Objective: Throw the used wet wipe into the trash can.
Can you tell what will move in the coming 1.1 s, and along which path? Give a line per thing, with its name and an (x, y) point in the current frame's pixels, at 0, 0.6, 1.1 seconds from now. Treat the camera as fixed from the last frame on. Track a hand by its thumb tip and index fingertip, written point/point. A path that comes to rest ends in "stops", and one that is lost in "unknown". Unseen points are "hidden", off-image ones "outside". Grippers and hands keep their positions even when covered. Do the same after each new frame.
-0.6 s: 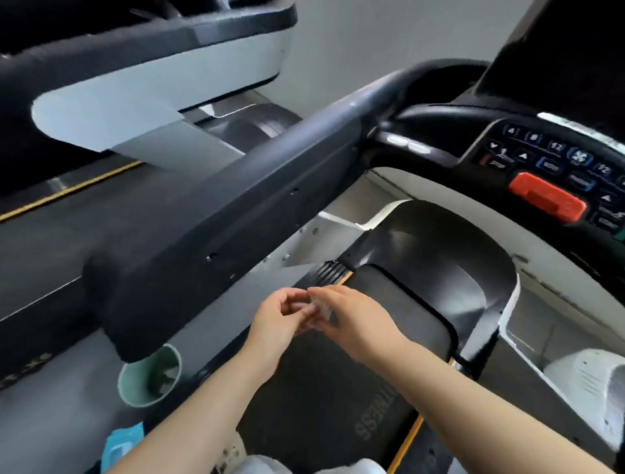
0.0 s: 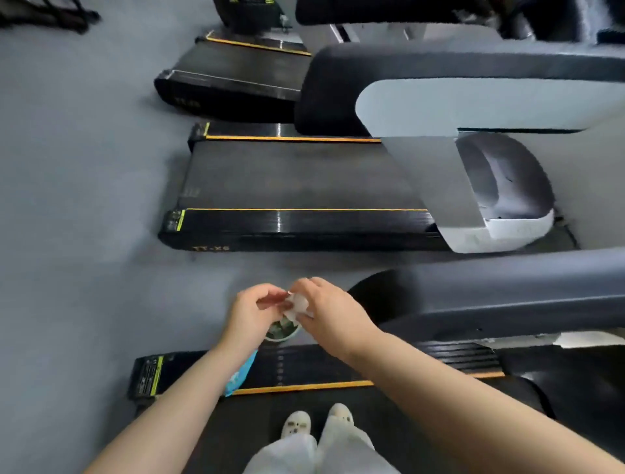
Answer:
crumpled white wet wipe: (297, 306) (256, 263) (237, 275)
left hand: (286, 307)/(291, 299) (247, 259)/(252, 253) (243, 259)/(248, 251)
right hand: (296, 308)/(289, 285) (266, 255)/(261, 257) (269, 247)/(269, 241)

